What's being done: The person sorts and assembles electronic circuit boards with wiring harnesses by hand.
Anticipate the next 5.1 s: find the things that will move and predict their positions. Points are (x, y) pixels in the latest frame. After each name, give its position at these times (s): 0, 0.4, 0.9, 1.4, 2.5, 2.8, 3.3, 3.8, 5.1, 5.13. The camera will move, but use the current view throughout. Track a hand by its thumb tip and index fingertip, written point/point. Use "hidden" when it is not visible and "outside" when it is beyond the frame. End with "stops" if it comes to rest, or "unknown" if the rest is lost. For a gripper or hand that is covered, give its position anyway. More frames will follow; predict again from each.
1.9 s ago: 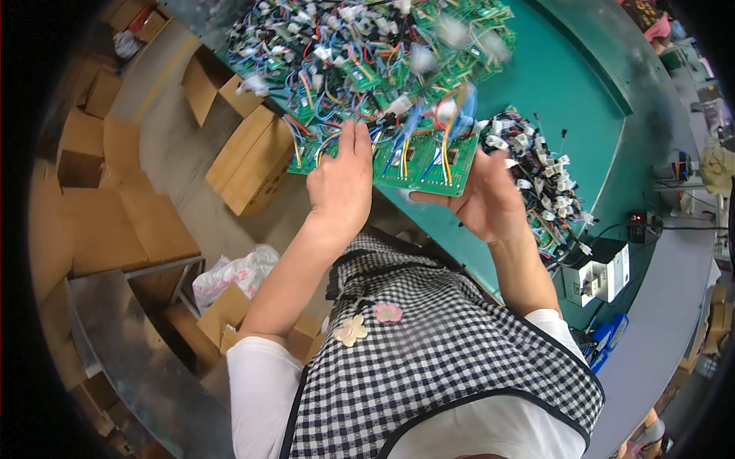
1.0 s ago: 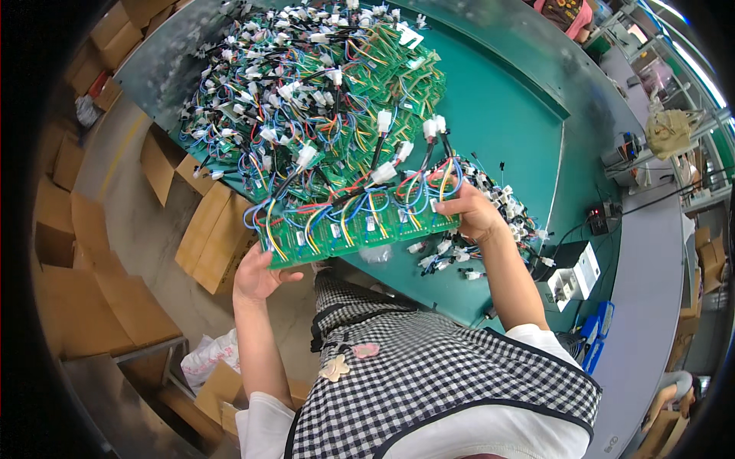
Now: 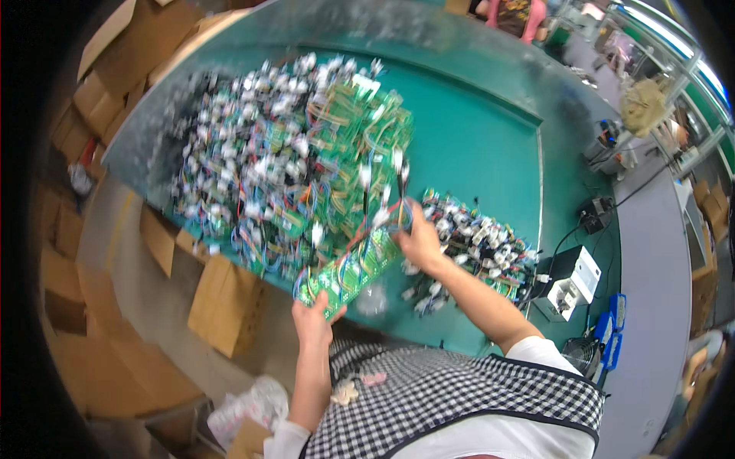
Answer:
green circuit board strip with displays and wires: (350, 271) (331, 268) (326, 266) (301, 259) (309, 169) (300, 171) hidden hidden hidden hidden
green circuit board strip with displays and wires: hidden hidden hidden hidden hidden hidden (439, 193) (462, 214) (389, 176) (362, 202)
left hand: (323, 292)/(314, 279) (309, 284)/(307, 273) (310, 278)/(307, 266) (288, 270)/(284, 260) (308, 176)/(297, 173) (304, 190)/(305, 182) (316, 189)/(310, 164) (324, 217)/(315, 191) (406, 287)/(423, 221) (394, 283)/(412, 220)
right hand: (398, 235)/(409, 198) (393, 224)/(388, 206) (380, 240)/(376, 210) (391, 229)/(385, 207) (319, 173)/(322, 143) (312, 183)/(313, 148) (447, 134)/(447, 111) (484, 221)/(490, 215) (515, 209)/(518, 198) (490, 228)/(491, 218)

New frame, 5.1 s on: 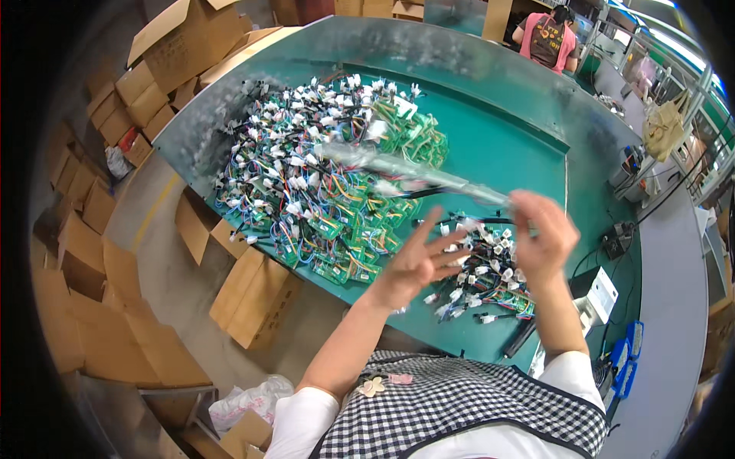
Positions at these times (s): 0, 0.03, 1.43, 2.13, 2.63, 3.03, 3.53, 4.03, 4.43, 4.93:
green circuit board strip with displays and wires: (419, 176) (395, 197) (274, 301) (317, 307) (314, 305) (317, 311) (314, 312) (287, 310) (301, 308) (305, 304)
left hand: (425, 262)/(446, 217) (416, 258)/(436, 215) (287, 300)/(283, 278) (338, 307)/(336, 283) (329, 302)/(338, 281) (333, 307)/(342, 286) (330, 307)/(332, 284) (299, 305)/(300, 285) (310, 306)/(312, 283) (303, 304)/(304, 281)
right hand: (522, 206)/(524, 195) (501, 222)/(501, 211) (407, 291)/(412, 284) (355, 299)/(347, 281) (351, 312)/(358, 295) (353, 316)/(363, 300) (357, 297)/(355, 278) (395, 276)/(400, 272) (370, 282)/(368, 250) (380, 289)/(383, 283)

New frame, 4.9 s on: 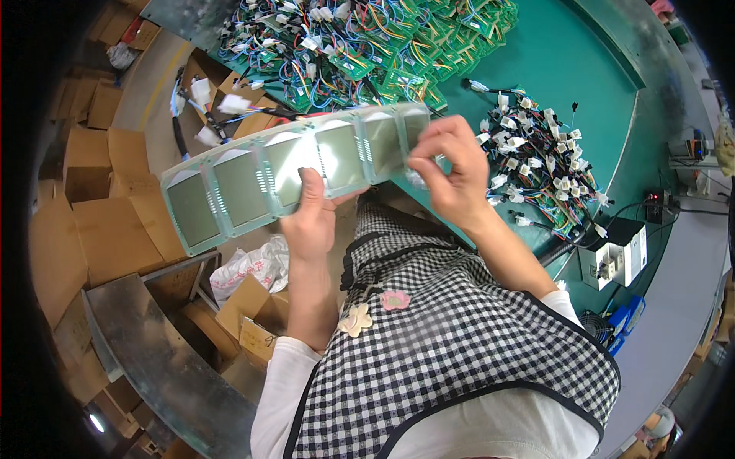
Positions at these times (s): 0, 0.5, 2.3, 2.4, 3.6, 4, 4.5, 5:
green circuit board strip with displays and wires: (308, 164) (299, 166) (330, 178) (337, 175) (375, 171) (387, 176) (270, 110) (421, 126)
left hand: (299, 167)/(307, 132) (294, 172)/(301, 137) (365, 175)/(350, 151) (374, 178)/(353, 152) (411, 182)/(400, 153) (424, 208)/(424, 187) (341, 116)/(316, 80) (348, 155)/(370, 98)
right hand: (414, 156)/(420, 149) (424, 133)/(436, 105) (366, 162)/(363, 125) (336, 176)/(319, 130) (347, 164)/(325, 113) (333, 171)/(324, 158) (439, 169)/(451, 160) (473, 143)/(469, 102)

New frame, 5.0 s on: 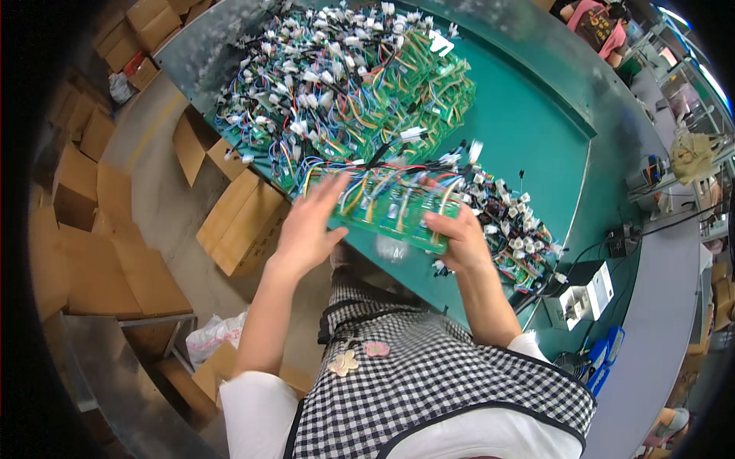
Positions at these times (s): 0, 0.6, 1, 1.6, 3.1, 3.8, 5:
green circuit board strip with displays and wires: (385, 207) (356, 211) (365, 222) (365, 219) (370, 76) hidden hidden
green circuit board strip with displays and wires: hidden hidden hidden hidden hidden (512, 207) (427, 151)
small green circuit board with wires: hidden (456, 175) (425, 196) (411, 193) hidden hidden hidden
left hand: (325, 232)/(343, 184) (314, 228)/(316, 211) (328, 235)/(326, 220) (345, 230)/(335, 213) (374, 88)/(375, 89) (384, 88)/(390, 64) (438, 218)/(479, 186)
right hand: (425, 217)/(422, 183) (443, 174)/(444, 168) (418, 201)/(422, 183) (398, 205)/(411, 176) (383, 87)/(385, 57) (556, 202)/(562, 198) (519, 218)/(525, 216)

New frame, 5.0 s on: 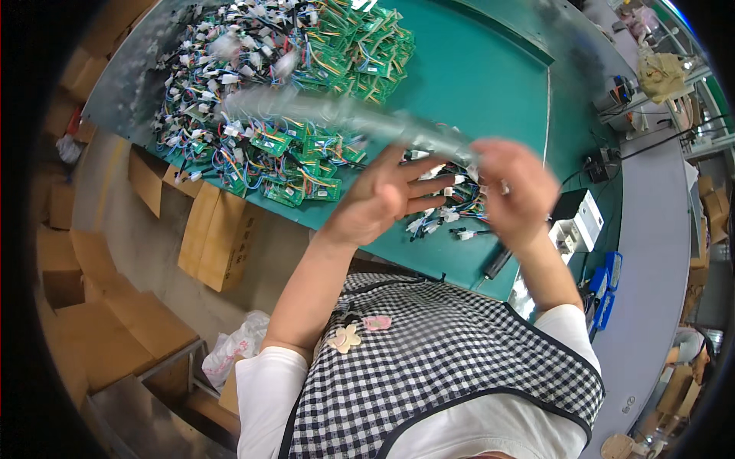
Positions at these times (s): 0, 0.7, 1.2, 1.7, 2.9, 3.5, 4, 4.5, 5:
green circuit board strip with displays and wires: (362, 118) (285, 237) (235, 232) (270, 237) (244, 241) (286, 243) (260, 242) (293, 243) (303, 237)
left hand: (388, 191)/(432, 141) (350, 244)/(332, 206) (251, 233)/(248, 210) (303, 244)/(289, 207) (260, 247)/(248, 215) (327, 244)/(312, 218) (294, 237)/(290, 219) (324, 238)/(310, 218) (343, 236)/(330, 214)
right hand: (485, 167)/(490, 165) (330, 215)/(315, 202) (375, 209)/(379, 200) (336, 210)/(322, 194) (346, 202)/(346, 198) (305, 230)/(277, 188) (340, 217)/(347, 214) (325, 203)/(315, 167) (288, 252)/(268, 229)

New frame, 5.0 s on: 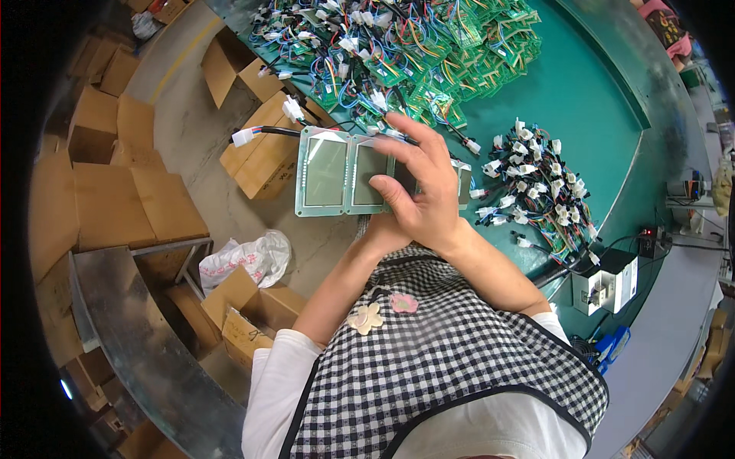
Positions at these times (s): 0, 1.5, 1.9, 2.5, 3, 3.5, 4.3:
green circuit board strip with displays and wires: (388, 174) (403, 177) (405, 176) (410, 170) (364, 160) (433, 106) (422, 162)
left hand: (424, 192)/(419, 165) (450, 205)/(447, 167) (451, 204)/(453, 174) (454, 202)/(456, 176) (429, 193)/(425, 173) (394, 110)/(399, 70) (341, 190)/(355, 173)
right hand: (373, 182)/(366, 148) (377, 161)/(365, 114) (372, 164)/(372, 140) (380, 148)/(386, 111) (513, 166)/(510, 175) (533, 146)/(485, 122) (513, 122)/(504, 113)

